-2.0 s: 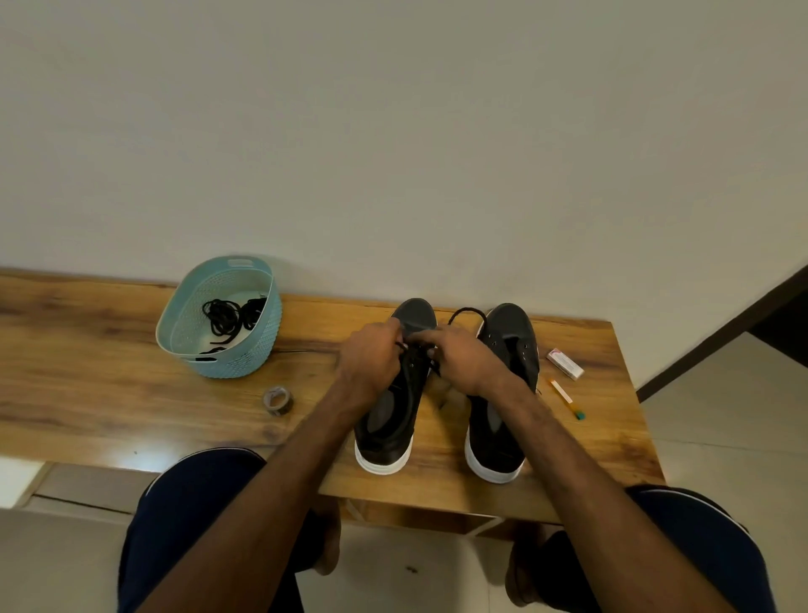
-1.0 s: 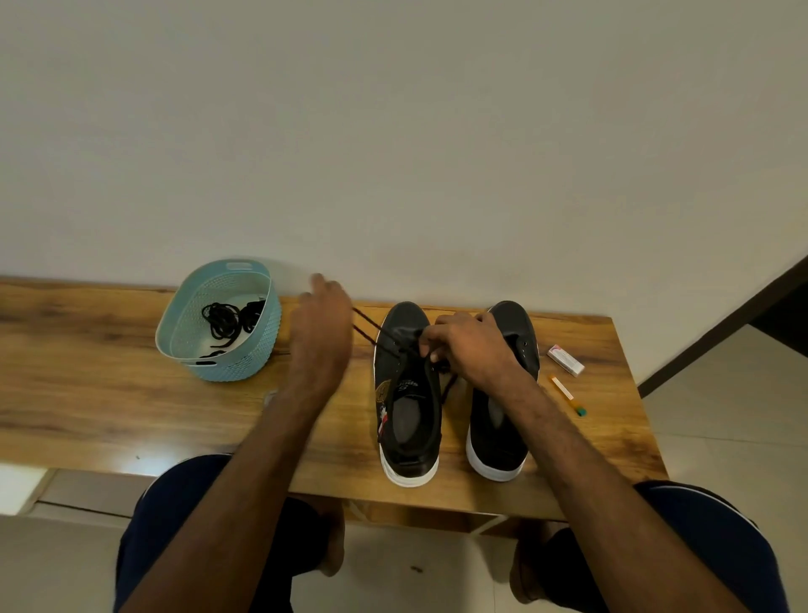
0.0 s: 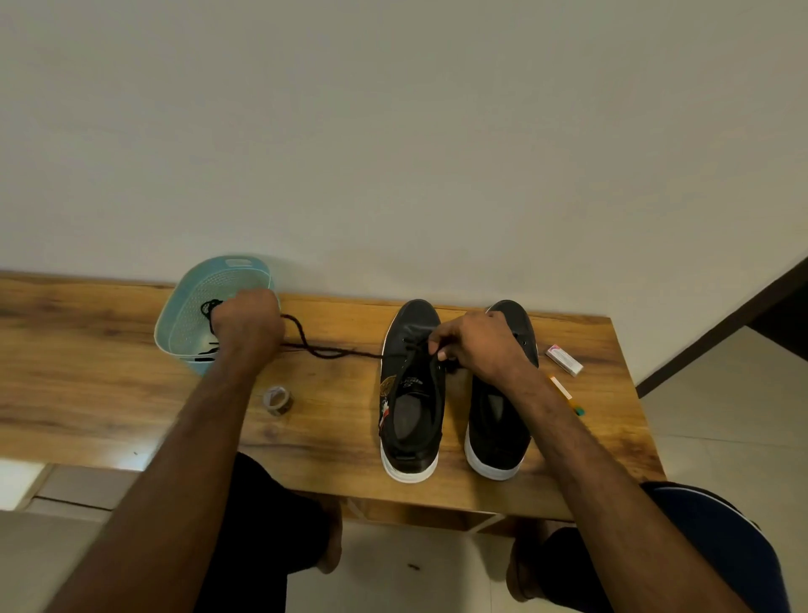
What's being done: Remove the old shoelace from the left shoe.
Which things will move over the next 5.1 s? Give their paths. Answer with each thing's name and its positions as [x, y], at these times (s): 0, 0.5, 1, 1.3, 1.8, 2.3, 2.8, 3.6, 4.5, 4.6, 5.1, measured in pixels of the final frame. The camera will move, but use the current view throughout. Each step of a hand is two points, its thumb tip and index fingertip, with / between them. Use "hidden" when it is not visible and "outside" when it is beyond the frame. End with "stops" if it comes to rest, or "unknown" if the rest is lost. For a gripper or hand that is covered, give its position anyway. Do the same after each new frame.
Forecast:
black shoelace: [341, 353] [412, 347] [419, 346] [418, 345] [406, 352] [424, 350] [425, 353] [435, 352] [426, 354] [389, 363] [351, 370]
left hand: [259, 320]/[254, 316] [416, 365]/[396, 342] [399, 358]/[414, 334] [404, 353]/[410, 338] [390, 335]/[395, 337] [421, 350]/[414, 336] [423, 351]/[420, 336] [435, 357]/[427, 345] [406, 336]/[406, 336] [371, 313]/[371, 312] [412, 337]/[411, 336]
right hand: [445, 346]/[431, 351] [436, 346]/[419, 340] [445, 348]/[435, 346] [440, 349]/[429, 339] [436, 357]/[421, 348] [440, 358]/[422, 345] [444, 354]/[431, 347] [445, 355]/[438, 349] [451, 355]/[443, 352] stops

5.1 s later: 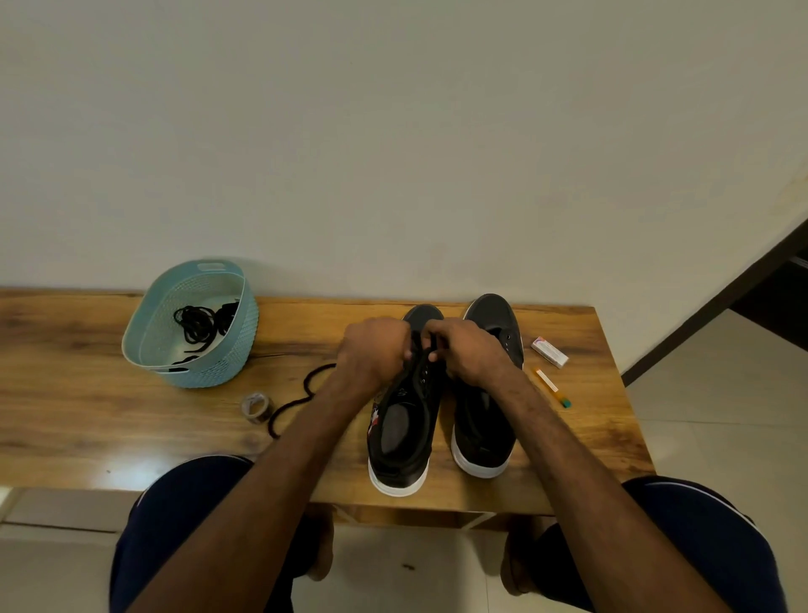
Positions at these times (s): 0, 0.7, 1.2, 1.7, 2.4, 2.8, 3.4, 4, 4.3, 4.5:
black shoelace: [331, 374] [331, 377] [364, 373] [319, 386] [324, 379] [335, 374] [413, 353] [445, 305] [442, 329] [443, 323]
left hand: [392, 338]/[391, 336] [417, 359]/[422, 327] [345, 341]/[335, 337] [390, 367]/[384, 360] [380, 374]/[379, 371] [388, 375]/[384, 377] [388, 374]/[386, 362] [383, 374]/[382, 367] [403, 332]/[396, 333] [415, 342]/[420, 335]
right hand: [437, 352]/[429, 351] [436, 353]/[427, 348] [434, 352]/[427, 350] [433, 353]/[428, 356] [417, 339]/[418, 345] [402, 363]/[418, 363] [435, 308]/[450, 337] [518, 227]/[521, 230] [485, 302]/[483, 316] [459, 313]/[460, 321]

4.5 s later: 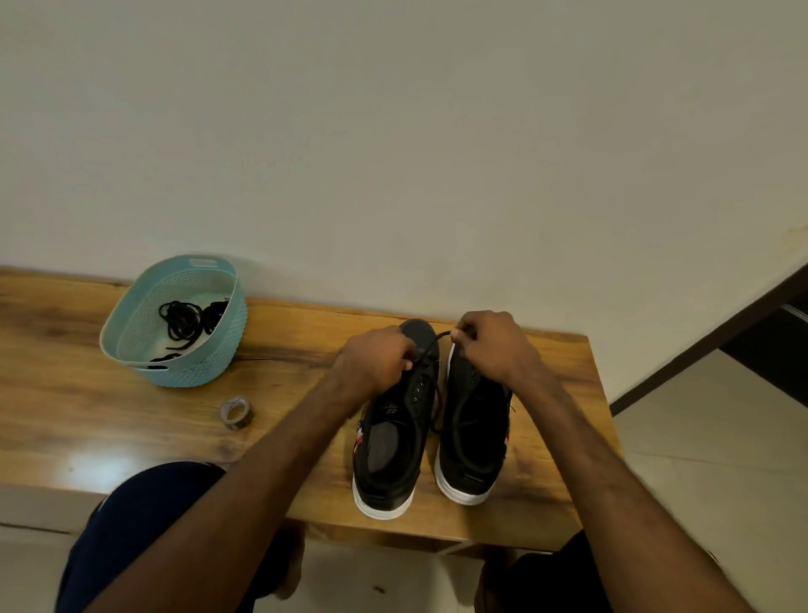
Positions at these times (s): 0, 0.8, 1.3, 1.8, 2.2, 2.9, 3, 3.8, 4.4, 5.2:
black shoelace: [438, 341] [418, 357] [406, 354] [418, 365] [365, 360] [353, 353] [345, 361] [347, 378] [402, 363] [418, 336]
left hand: [408, 358]/[414, 351] [396, 356]/[405, 361] [394, 325]/[399, 332] [409, 369]/[410, 363] [322, 306]/[313, 299] [276, 296]/[275, 290] [266, 303]/[261, 294] [304, 336]/[295, 325] [369, 362]/[364, 356] [370, 365]/[364, 366]
right hand: [455, 332]/[455, 341] [443, 368]/[413, 357] [435, 380]/[428, 364] [433, 377]/[427, 364] [434, 381]/[429, 367] [433, 380]/[431, 366] [433, 379]/[431, 365] [427, 380]/[425, 368] [437, 369]/[431, 375] [453, 307]/[447, 325]

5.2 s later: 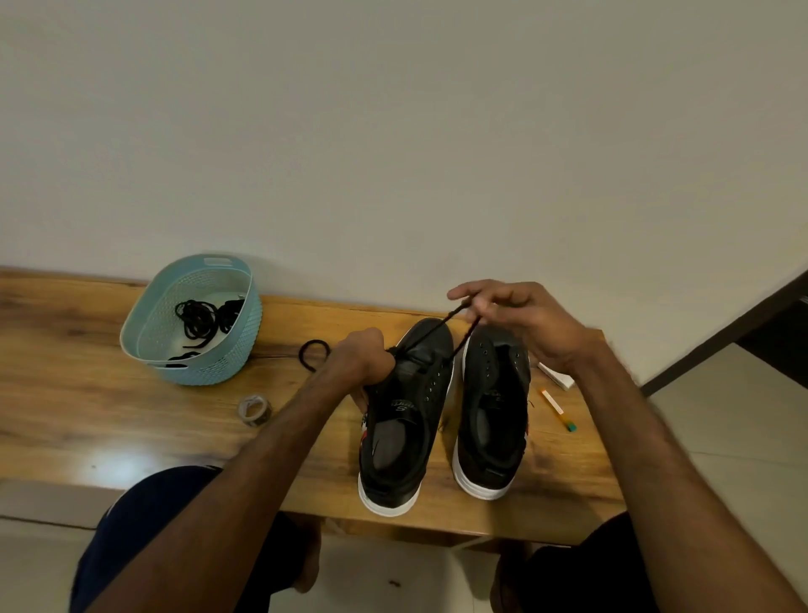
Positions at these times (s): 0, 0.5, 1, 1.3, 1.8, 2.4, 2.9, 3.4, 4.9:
black shoelace: [436, 331] [399, 354] [469, 312] [464, 330] [448, 345] [419, 349] [403, 338] [421, 352] [406, 357]
left hand: [385, 361]/[379, 362] [388, 360]/[380, 364] [382, 357]/[377, 354] [386, 360]/[379, 360] [423, 367]/[430, 360] [425, 331]/[412, 340] [399, 298]/[381, 311] [421, 319]/[427, 327] [403, 327]/[401, 318]
right hand: [470, 301]/[465, 320] [399, 360]/[410, 352] [540, 240]/[542, 265] [491, 269]/[488, 296] [463, 324]/[445, 305] [457, 355]/[433, 354] [460, 359]/[432, 353] [464, 359]/[437, 355] [464, 366]/[428, 350]

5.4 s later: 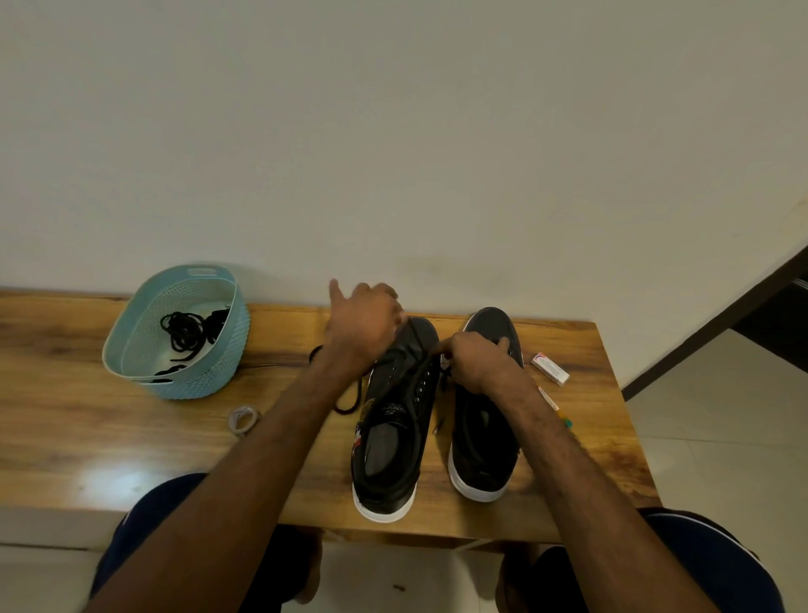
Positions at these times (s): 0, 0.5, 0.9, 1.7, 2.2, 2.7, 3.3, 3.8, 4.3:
black sneaker with white sole: [394, 421] [395, 420] [395, 420] [406, 411] [406, 410] [409, 411] [403, 411] [400, 450] [400, 450]
black shoelace: [399, 353] [313, 335] [339, 369] [337, 351] [419, 322] [334, 352] [410, 327] [399, 389] [406, 383]
left hand: [399, 312]/[398, 318] [161, 266]/[183, 259] [352, 344]/[319, 353] [386, 392]/[380, 409] [386, 397]/[380, 411] [386, 396]/[377, 404] [395, 360]/[381, 372] [384, 374]/[397, 362] [393, 392]/[403, 390]
right hand: [458, 360]/[426, 353] [436, 353]/[428, 357] [401, 347]/[402, 349] [407, 347]/[402, 337] [510, 231]/[503, 236] [400, 353]/[395, 340] [437, 299]/[428, 304] [426, 400]/[409, 395] [445, 378]/[444, 342]

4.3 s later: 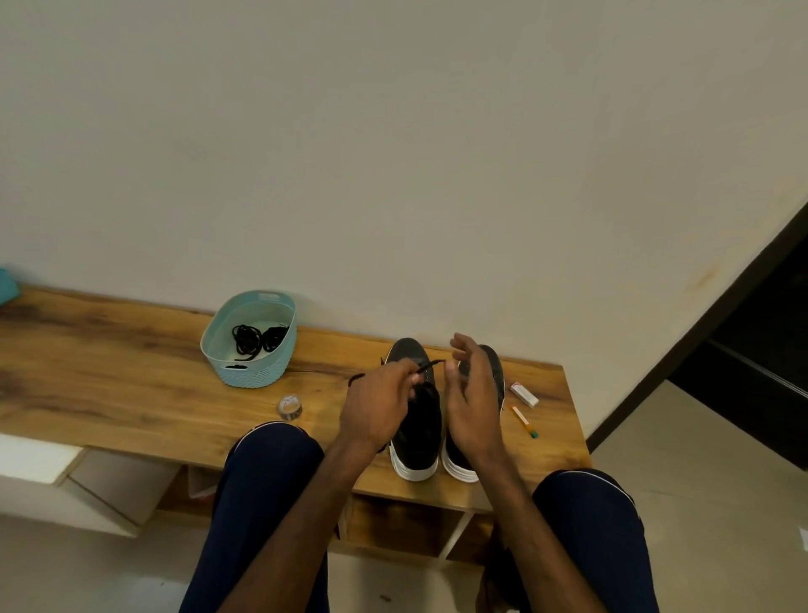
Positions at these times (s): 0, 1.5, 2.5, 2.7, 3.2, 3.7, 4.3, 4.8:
black shoelace: [423, 368] [428, 388] [439, 395] [428, 424] [430, 396] [475, 367] [478, 365] [440, 413]
left hand: [415, 372]/[421, 374] [428, 388]/[433, 403] [434, 399]/[433, 417] [420, 378]/[408, 397] [435, 401]/[422, 416] [446, 391]/[432, 413] [451, 397]/[441, 421] [432, 382]/[427, 399]
right hand: [449, 361]/[449, 343] [437, 362]/[428, 408] [455, 360]/[412, 390] [444, 369]/[400, 457] [453, 361]/[410, 406] [518, 340]/[440, 338] [517, 339]/[436, 339] [479, 349]/[411, 404]

